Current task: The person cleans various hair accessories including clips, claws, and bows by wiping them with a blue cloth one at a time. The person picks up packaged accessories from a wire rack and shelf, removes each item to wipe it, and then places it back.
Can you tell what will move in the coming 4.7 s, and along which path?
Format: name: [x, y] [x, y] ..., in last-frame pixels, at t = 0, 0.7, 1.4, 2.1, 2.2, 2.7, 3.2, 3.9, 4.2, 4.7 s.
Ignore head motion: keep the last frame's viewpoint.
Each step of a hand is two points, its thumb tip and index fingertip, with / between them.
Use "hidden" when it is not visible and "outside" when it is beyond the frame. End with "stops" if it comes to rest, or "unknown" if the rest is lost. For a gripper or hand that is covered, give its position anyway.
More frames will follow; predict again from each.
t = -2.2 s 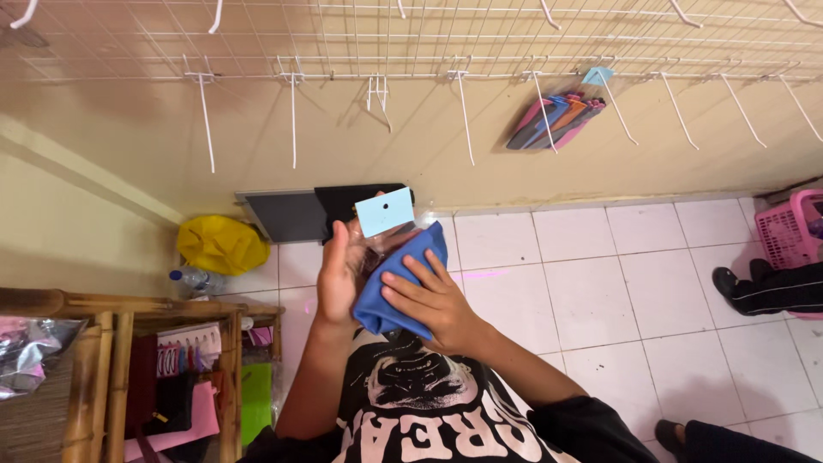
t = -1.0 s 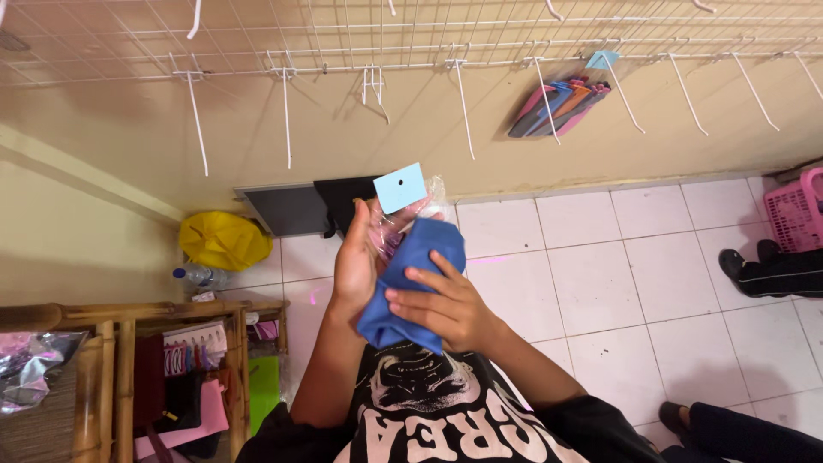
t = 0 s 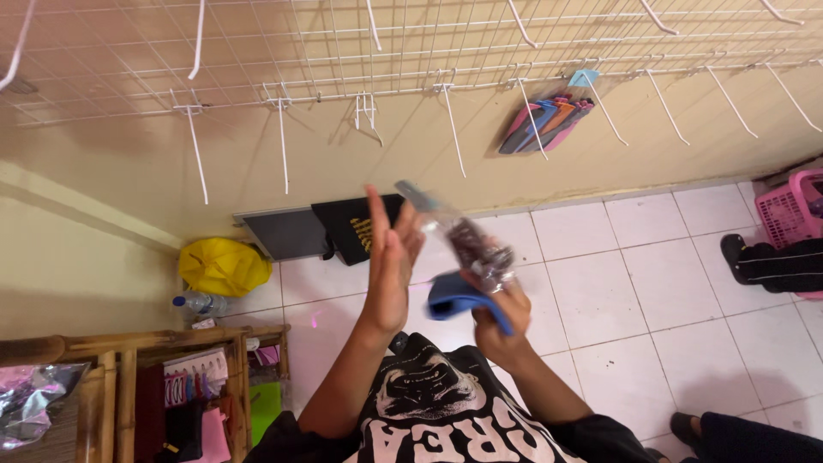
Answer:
blue cloth: [460, 298] [491, 261] [418, 282] [409, 284] [399, 308] [402, 262] [473, 273] [504, 264] [423, 340] [396, 305]
bagged brown hair claw with light blue tag: [465, 239] [400, 250] [414, 240] [398, 241] [379, 241] [388, 235] [419, 274] [405, 261] [384, 258] [397, 248]
left hand: [382, 231]/[375, 187] [364, 257]/[376, 211] [408, 297]/[440, 266] [375, 268]/[413, 237] [335, 248]/[377, 210] [360, 251]/[389, 214] [372, 266]/[405, 233] [344, 242]/[390, 213] [312, 247]/[345, 206] [358, 254]/[402, 231]
right hand: [468, 297]/[464, 286] [522, 244]/[494, 230] [410, 303]/[403, 270] [417, 308]/[404, 276] [406, 332]/[389, 304] [428, 285]/[416, 249] [477, 284]/[467, 260] [508, 273]/[494, 253] [434, 340]/[425, 319] [397, 305]/[392, 273]

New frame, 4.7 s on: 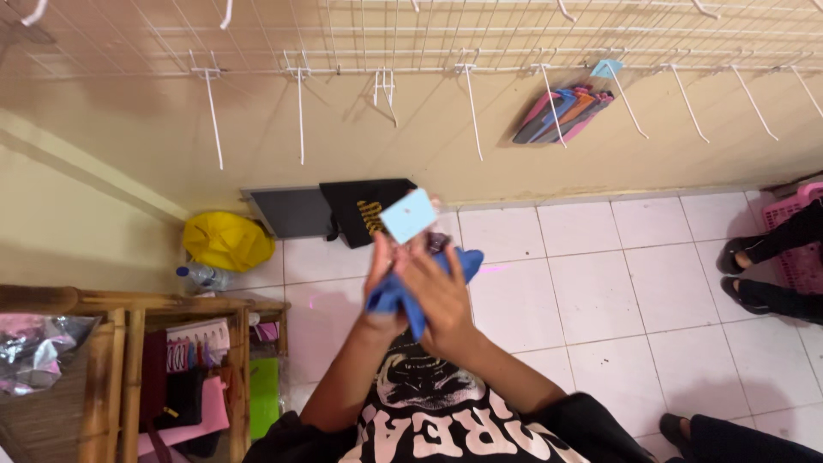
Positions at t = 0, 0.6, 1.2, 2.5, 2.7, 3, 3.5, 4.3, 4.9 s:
blue cloth: [414, 288] [437, 312] [458, 268] [384, 289] [416, 302] [500, 262] [489, 210] [675, 265] [680, 232]
bagged brown hair claw with light blue tag: [417, 231] [414, 235] [368, 197] [388, 223] [403, 215] [393, 192] [488, 180] [608, 222] [619, 206]
left hand: [377, 234]/[423, 214] [346, 219]/[388, 179] [329, 181]/[363, 165] [299, 183]/[343, 146] [354, 193]/[392, 185] [365, 193]/[393, 172] [458, 245]/[482, 217] [584, 210]/[615, 198] [608, 186]/[616, 171]
right hand: [414, 289]/[412, 256] [453, 292]/[432, 275] [449, 258]/[433, 249] [397, 294]/[396, 280] [438, 286]/[422, 261] [531, 270]/[523, 245] [480, 243]/[498, 201] [689, 249]/[646, 221] [683, 212]/[665, 167]

